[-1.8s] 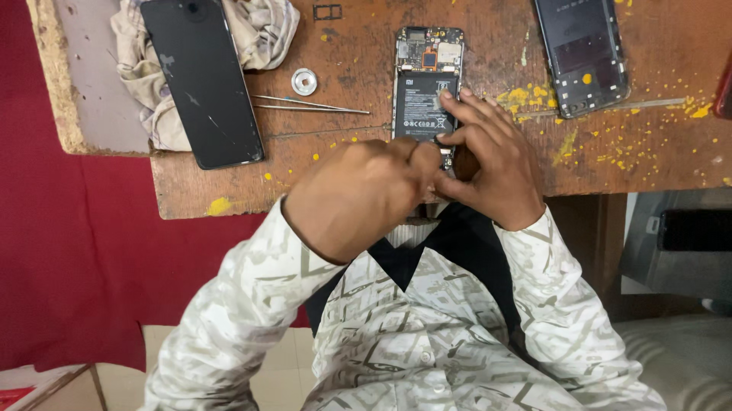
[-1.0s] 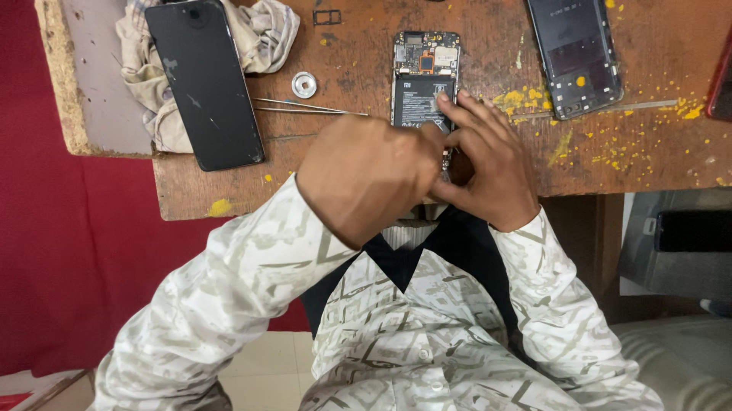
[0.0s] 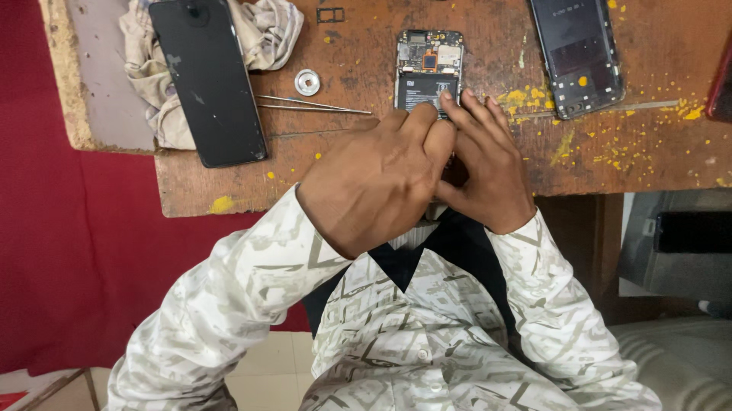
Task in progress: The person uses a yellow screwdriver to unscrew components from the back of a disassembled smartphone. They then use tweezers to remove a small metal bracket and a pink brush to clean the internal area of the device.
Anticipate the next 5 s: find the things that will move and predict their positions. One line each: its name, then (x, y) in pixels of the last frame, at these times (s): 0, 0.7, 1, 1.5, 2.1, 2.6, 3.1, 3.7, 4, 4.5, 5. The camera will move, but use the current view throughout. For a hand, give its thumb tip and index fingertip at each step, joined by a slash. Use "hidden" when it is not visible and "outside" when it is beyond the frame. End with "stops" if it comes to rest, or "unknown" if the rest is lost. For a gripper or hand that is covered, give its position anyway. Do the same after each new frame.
yellow screwdriver: hidden hidden hidden hidden (395, 151) (431, 165) (444, 165) (442, 158) (421, 154) (343, 142) (341, 142)
left hand: (430, 165)/(428, 138) (445, 187)/(444, 162) (445, 170)/(442, 137) (419, 161)/(429, 120) (408, 161)/(390, 133) (422, 179)/(432, 136) (443, 171)/(453, 139) (425, 176)/(437, 141) (435, 159)/(409, 138) (358, 144)/(318, 129) (345, 145)/(307, 125)
right hand: (428, 173)/(439, 131) (424, 170)/(432, 131) (422, 173)/(430, 135) (421, 172)/(424, 138) (418, 176)/(429, 158) (422, 175)/(434, 149) (423, 174)/(433, 144) (422, 173)/(429, 145) (421, 174)/(433, 157) (417, 171)/(430, 163) (422, 171)/(432, 164)

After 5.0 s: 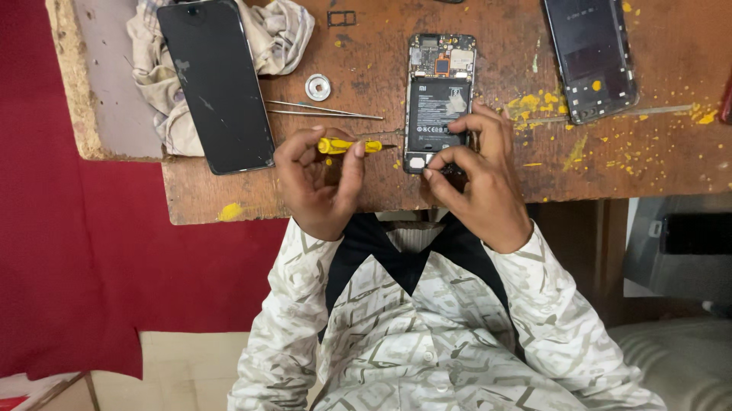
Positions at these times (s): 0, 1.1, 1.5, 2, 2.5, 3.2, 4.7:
yellow screwdriver: (352, 146) (302, 148) (369, 162) (420, 174) (442, 167) (475, 155) hidden
left hand: (356, 150)/(319, 130) (297, 149)/(253, 138) (371, 168)/(325, 149) (423, 181)/(398, 167) (440, 190)/(464, 162) (474, 172)/(481, 138) (480, 185)/(491, 139)
right hand: (431, 175)/(441, 169) (364, 73)/(370, 65) (461, 173)/(468, 140) (451, 179)/(458, 152) (452, 177)/(457, 151) (460, 179)/(468, 155) (454, 177)/(465, 143)

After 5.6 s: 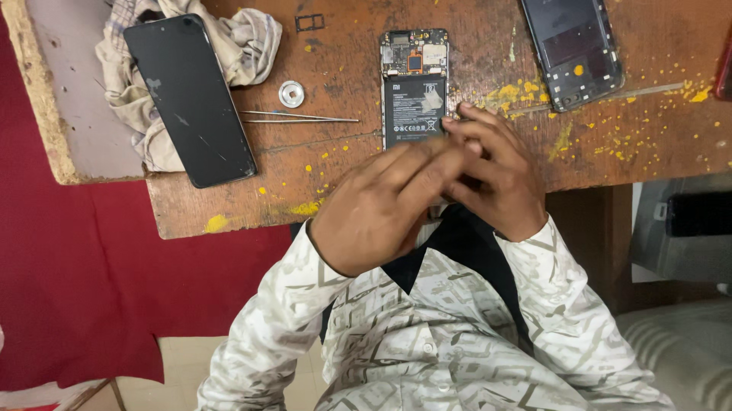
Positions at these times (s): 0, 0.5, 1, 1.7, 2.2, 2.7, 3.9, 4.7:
yellow screwdriver: hidden hidden (342, 168) (313, 160) (306, 159) (292, 163) (341, 153) (356, 156)
left hand: (437, 202)/(459, 151) (436, 179)/(431, 145) (372, 162)/(329, 156) (322, 149)/(287, 142) (313, 150)/(278, 142) (293, 152)/(257, 143) (339, 148)/(291, 129) (362, 158)/(315, 134)
right hand: (443, 182)/(447, 156) (438, 181)/(440, 165) (430, 179)/(441, 171) (430, 176)/(442, 170) (427, 166)/(439, 159) (321, 89)/(332, 76) (446, 173)/(445, 146) (437, 178)/(445, 138)

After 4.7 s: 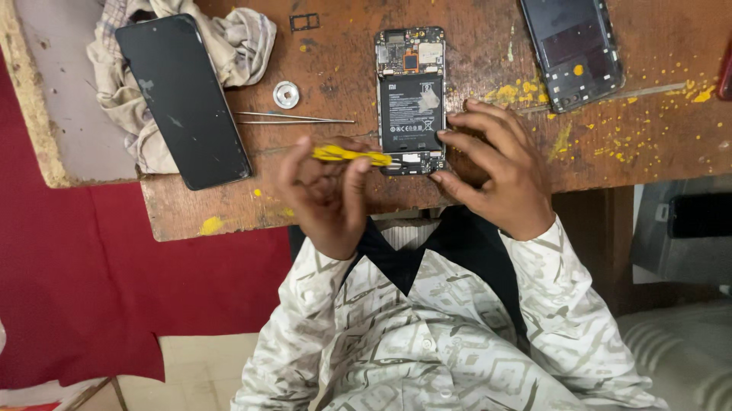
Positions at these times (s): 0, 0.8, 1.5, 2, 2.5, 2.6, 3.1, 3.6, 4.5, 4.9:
yellow screwdriver: (353, 155) (401, 153) (399, 154) (400, 153) (400, 154) (398, 154) hidden hidden (427, 131) hidden
left hand: (359, 157)/(311, 133) (403, 159)/(377, 139) (403, 157)/(376, 143) (403, 158)/(379, 146) (402, 159)/(377, 146) (402, 159)/(377, 147) (423, 181)/(453, 129) (425, 163)/(463, 123) (456, 147)/(466, 96) (449, 149)/(451, 111)

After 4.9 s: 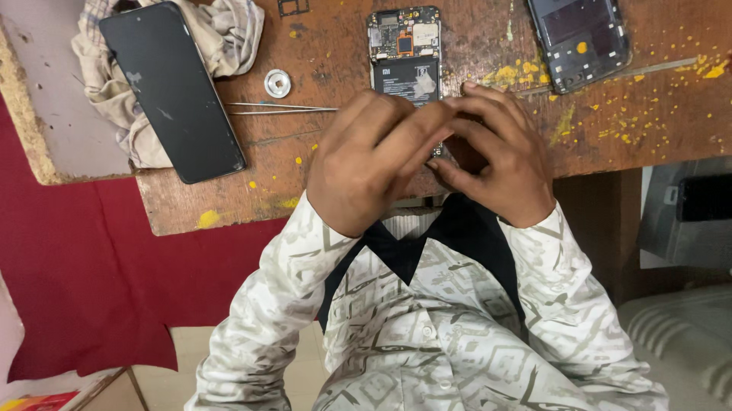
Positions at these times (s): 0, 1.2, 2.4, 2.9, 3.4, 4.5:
yellow screwdriver: hidden (414, 128) hidden (292, 127) (279, 130) (279, 127)
left hand: (441, 141)/(441, 101) (414, 135)/(426, 83) (426, 133)/(415, 95) (268, 118)/(241, 99) (247, 126)/(224, 106) (254, 121)/(228, 101)
right hand: (438, 163)/(446, 125) (435, 165)/(442, 124) (434, 166)/(441, 125) (436, 160)/(440, 144) (423, 152)/(428, 144) (433, 144)/(439, 137)

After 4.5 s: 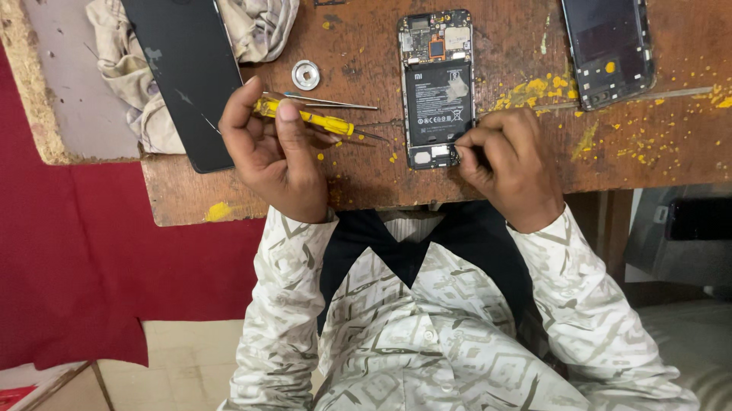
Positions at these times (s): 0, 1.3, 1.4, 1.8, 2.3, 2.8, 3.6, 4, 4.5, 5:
yellow screwdriver: (311, 119) (308, 120) (309, 120) (311, 119) (312, 120) (315, 115) (452, 143) (457, 143) stops
left hand: (286, 110)/(260, 87) (284, 110)/(254, 86) (283, 112)/(251, 85) (286, 110)/(256, 85) (288, 110)/(252, 81) (296, 108)/(260, 82) (449, 145)/(434, 127) (454, 146)/(442, 131) stops
right hand: (459, 150)/(468, 143) (413, 107)/(424, 94) (375, 92)/(385, 79) (372, 72)/(378, 61) (375, 64)/(388, 55) (434, 80)/(439, 65) (464, 171)/(476, 137) stops

